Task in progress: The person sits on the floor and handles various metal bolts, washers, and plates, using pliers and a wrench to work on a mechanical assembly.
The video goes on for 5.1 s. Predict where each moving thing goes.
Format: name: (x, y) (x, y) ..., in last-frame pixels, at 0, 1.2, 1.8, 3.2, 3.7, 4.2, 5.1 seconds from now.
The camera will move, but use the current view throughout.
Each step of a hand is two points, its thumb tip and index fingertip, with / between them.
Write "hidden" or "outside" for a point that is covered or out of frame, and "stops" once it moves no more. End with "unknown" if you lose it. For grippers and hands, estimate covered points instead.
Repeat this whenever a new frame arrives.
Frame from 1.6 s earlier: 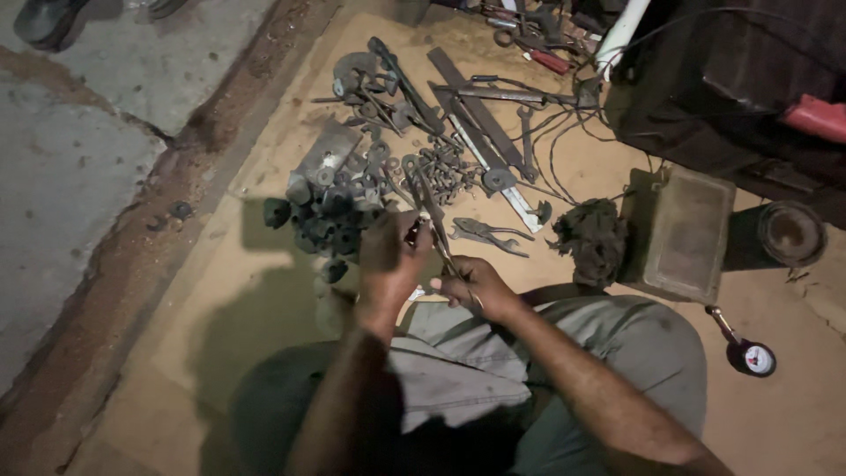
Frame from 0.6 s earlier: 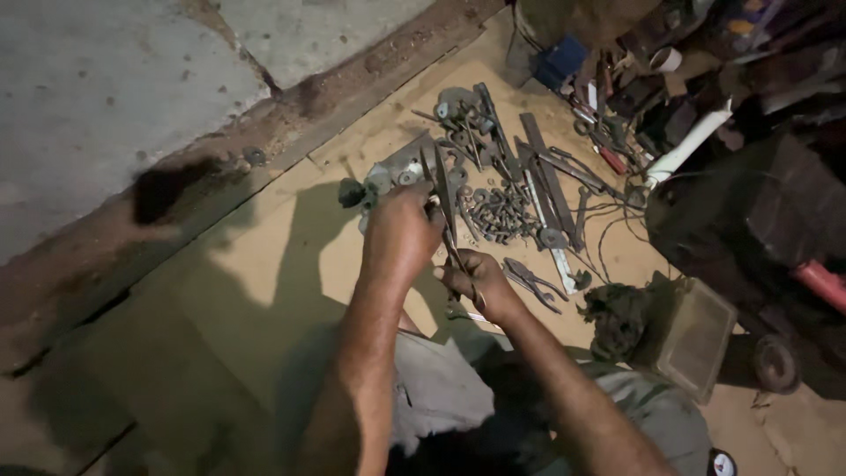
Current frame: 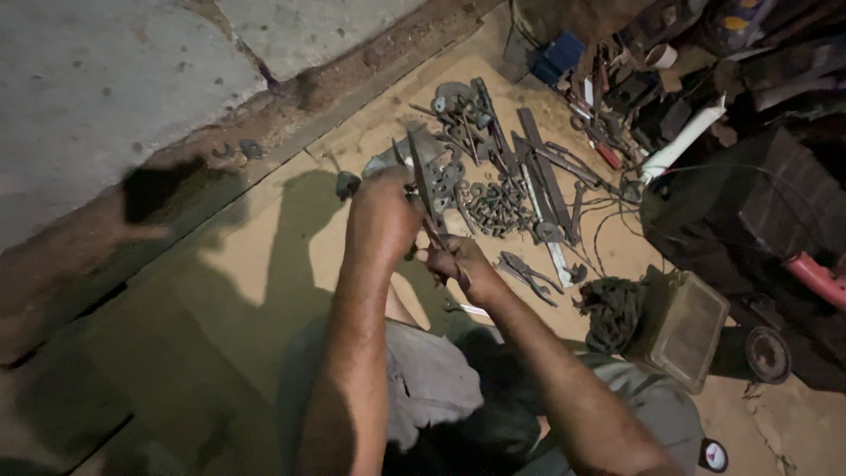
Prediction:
large scissors with brass handles: (431, 216) (582, 298) (580, 306) stops
dark metal pliers: (526, 274) (526, 274) (526, 275) (526, 265) (531, 254) (529, 263) (523, 266)
left hand: (413, 199)/(410, 176) (468, 233)/(462, 227) (492, 226)/(493, 240) (495, 234)/(493, 237) (495, 237)/(495, 230) (491, 245)/(497, 234) (494, 242)/(498, 241)
right hand: (424, 256)/(430, 265) (585, 336)/(601, 324) (528, 299)/(531, 292) (501, 310)/(482, 292) (507, 297)/(515, 244) (512, 291)/(520, 250) (504, 293)/(499, 279)

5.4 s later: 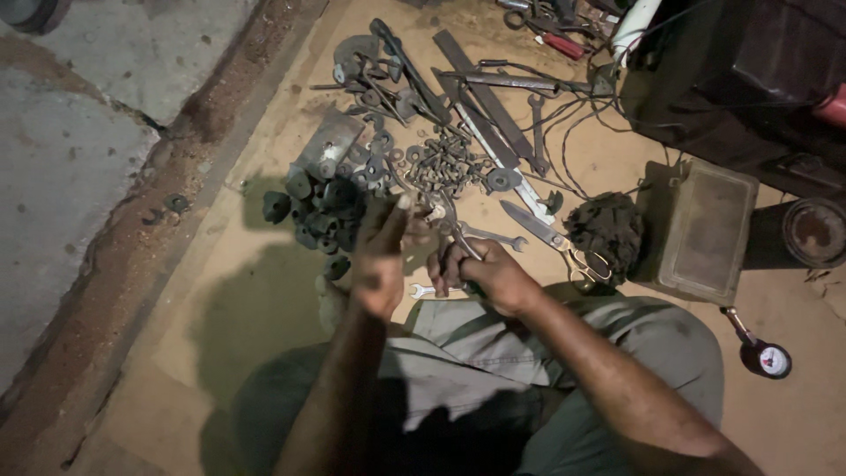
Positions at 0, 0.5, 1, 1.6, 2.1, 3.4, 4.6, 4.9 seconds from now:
dark metal pliers: (453, 233) (447, 236) (442, 243) (440, 242) (452, 234) (436, 218) (417, 187) (420, 183)
shiny silver open-ended wrench: (431, 291) (431, 291) (431, 291) (431, 291) (431, 291) (431, 291) (476, 186) (468, 170)
small bolt and nut assembly: (438, 210) (438, 210) (431, 212) (432, 217) (444, 207) hidden (412, 154) (407, 147)
left hand: (400, 209)/(409, 211) (410, 202)/(421, 210) (426, 228)/(423, 209) (427, 229)/(427, 220) (467, 253)/(475, 262) (460, 222)/(456, 226) (395, 176)/(434, 168) (393, 176)/(437, 190)
right hand: (459, 274)/(454, 279) (467, 274)/(455, 272) (461, 276)/(445, 275) (455, 278)/(441, 276) (475, 272)/(442, 257) (450, 284)/(450, 244) (506, 159)/(504, 164) (507, 138)/(501, 149)

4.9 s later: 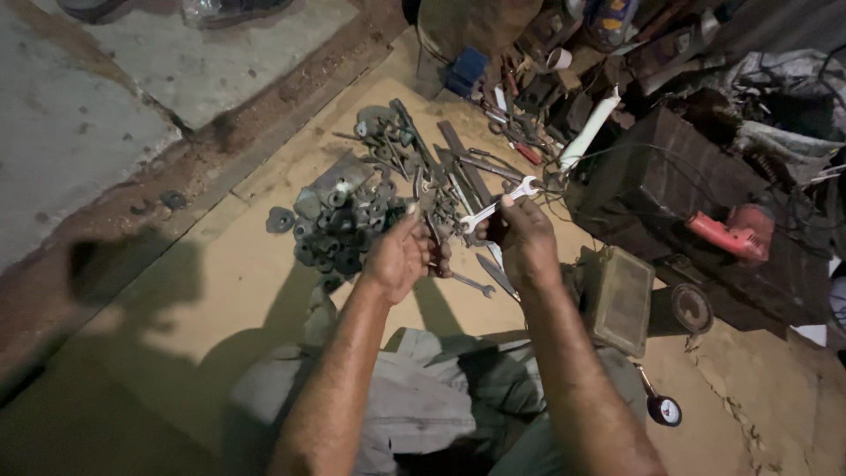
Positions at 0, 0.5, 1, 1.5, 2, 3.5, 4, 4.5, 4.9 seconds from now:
dark metal pliers: (431, 222) (436, 221) (443, 224) (455, 237) (461, 248) (457, 259) (455, 247) (461, 254) (460, 257)
shiny silver open-ended wrench: (498, 205) (502, 195) (478, 198) (495, 198) (501, 215) hidden (519, 225) (508, 220) (504, 217)
small bolt and nut assembly: (427, 193) (436, 193) (447, 198) (465, 211) (474, 228) (469, 237) (466, 227) (476, 235) (473, 238)
left hand: (412, 212)/(442, 231) (416, 214)/(451, 242) (424, 218)/(463, 241) (438, 228)/(463, 261) (454, 240)/(462, 275) (437, 244)/(452, 277) (437, 237)/(459, 273) (451, 242)/(461, 283) (451, 249)/(457, 284)
right hand: (507, 199)/(500, 207) (505, 189)/(502, 195) (491, 197)/(476, 198) (502, 196)/(500, 198) (535, 187)/(523, 193) (495, 292)/(510, 295) (561, 202)/(554, 201) (548, 186)/(538, 190) (537, 165)/(526, 174)

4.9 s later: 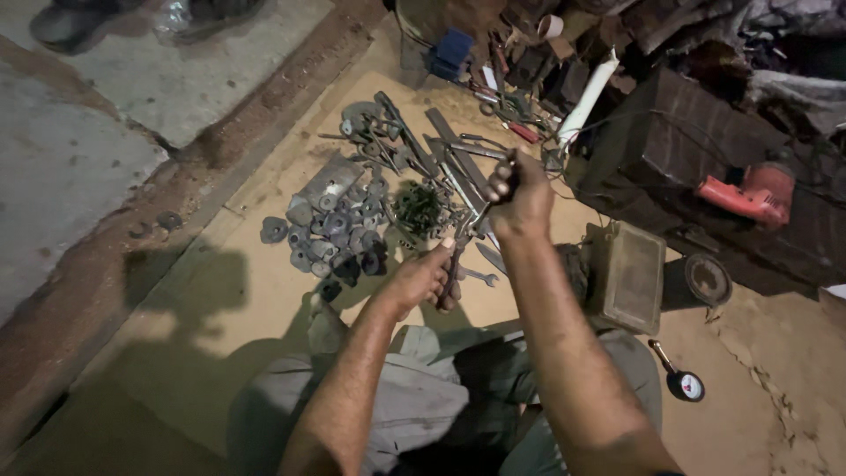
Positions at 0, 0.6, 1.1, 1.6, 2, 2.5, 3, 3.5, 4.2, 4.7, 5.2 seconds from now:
left hand: (445, 242)/(457, 276) (430, 232)/(451, 266) (436, 232)/(459, 266) (436, 268)/(446, 251) (436, 235)/(454, 269) (443, 234)/(457, 273) (423, 264)/(442, 257) (444, 234)/(460, 271) (430, 255)/(440, 260) (447, 239)/(461, 277) (450, 258)/(457, 239)
right hand: (525, 145)/(515, 156) (522, 185)/(515, 190) (543, 173)/(536, 172) (392, 281)/(405, 272) (558, 140)/(546, 144) (539, 161)/(531, 164) (394, 273)/(407, 269) (551, 148)/(540, 153) (400, 248)/(404, 244) (543, 152)/(533, 161) (391, 266)/(404, 264)

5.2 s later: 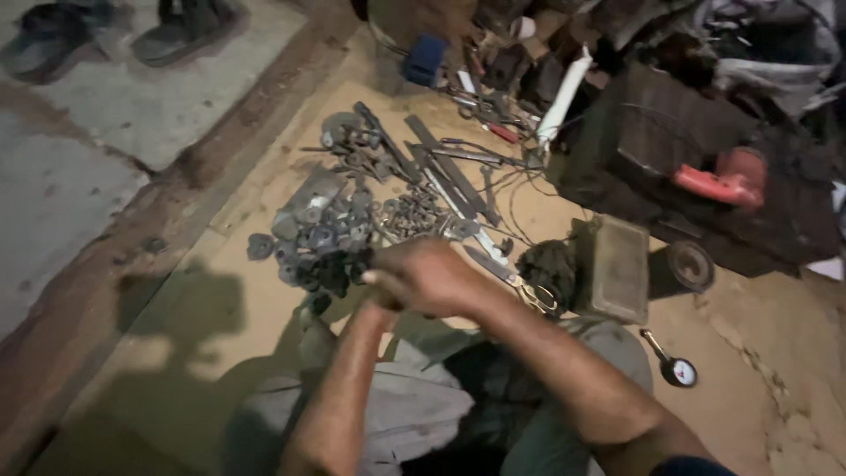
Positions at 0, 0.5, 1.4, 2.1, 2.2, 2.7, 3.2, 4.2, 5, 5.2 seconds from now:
dark metal pliers: (445, 249) (444, 248) hidden (445, 255) (445, 255) (429, 268) (443, 251) stops
left hand: (435, 263)/(441, 243) (427, 240)/(445, 274) (427, 258)/(439, 272) (432, 248)/(445, 282) (433, 249)/(444, 286) (421, 245)/(438, 271) (427, 246)/(444, 276) (427, 245)/(440, 274) (434, 259)/(447, 282) (427, 250)/(438, 260)
right hand: (375, 275)/(389, 272) (523, 150)/(514, 156) (387, 261)/(387, 252) (520, 154)/(506, 168) (510, 151)/(493, 165) (409, 226)/(406, 210) (508, 153)/(501, 160) (511, 146)/(505, 157) (390, 226)/(395, 200) (373, 261)/(377, 256)

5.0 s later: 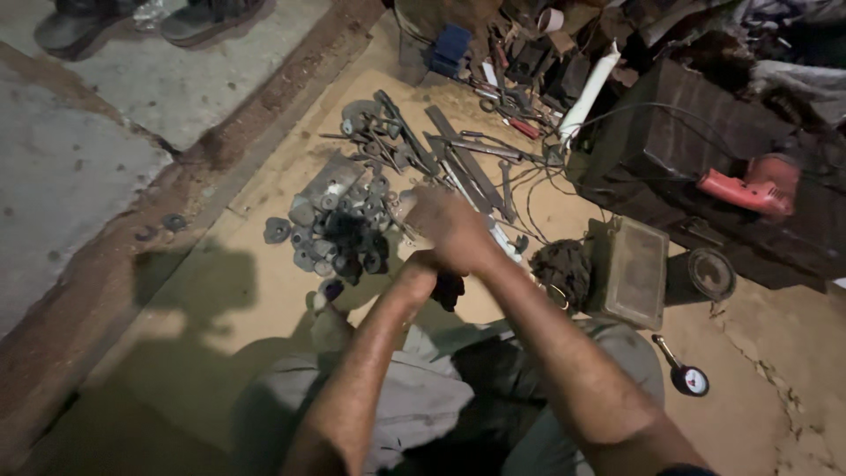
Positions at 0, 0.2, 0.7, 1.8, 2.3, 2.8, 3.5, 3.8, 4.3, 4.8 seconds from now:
shiny silver open-ended wrench: (490, 200) (489, 199) (487, 196) (492, 195) (492, 199) (492, 203) (497, 201) (499, 200) (480, 214) (492, 204)
left hand: (448, 252)/(460, 275) (442, 242)/(452, 253) (440, 228)/(456, 262) (443, 233)/(457, 265) (450, 270)/(455, 246) (444, 235)/(456, 266) (438, 260)/(448, 259) (440, 233)/(457, 264) (453, 243)/(456, 277) (445, 237)/(457, 270)
right hand: (407, 216)/(414, 190) (388, 250)/(393, 245) (533, 133)/(522, 139) (536, 131)/(530, 140) (389, 260)/(394, 243) (540, 130)/(527, 143) (383, 254)/(395, 249) (549, 128)/(539, 139) (494, 149)/(493, 164) (524, 141)/(522, 143)

